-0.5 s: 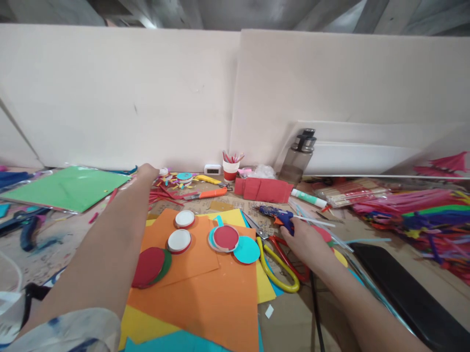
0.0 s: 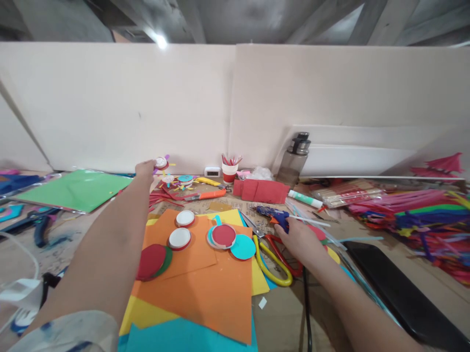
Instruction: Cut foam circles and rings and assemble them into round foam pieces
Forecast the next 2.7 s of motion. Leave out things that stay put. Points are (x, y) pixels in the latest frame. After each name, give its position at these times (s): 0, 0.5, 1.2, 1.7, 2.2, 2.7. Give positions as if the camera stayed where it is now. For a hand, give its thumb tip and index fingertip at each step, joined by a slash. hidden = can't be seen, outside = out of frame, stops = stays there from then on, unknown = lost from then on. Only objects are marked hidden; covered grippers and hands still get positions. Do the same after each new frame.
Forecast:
right hand: (278, 224)/(284, 227) (264, 214)/(263, 212) (261, 228)/(262, 226) (258, 227)/(264, 213) (255, 233)/(255, 212) (249, 240)/(254, 217)

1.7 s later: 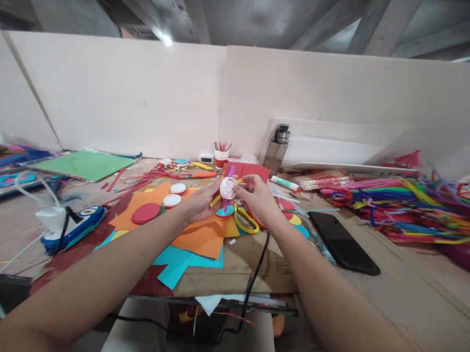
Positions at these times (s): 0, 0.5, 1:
right hand: (234, 186)/(242, 179) (230, 187)/(233, 174) (225, 192)/(231, 177)

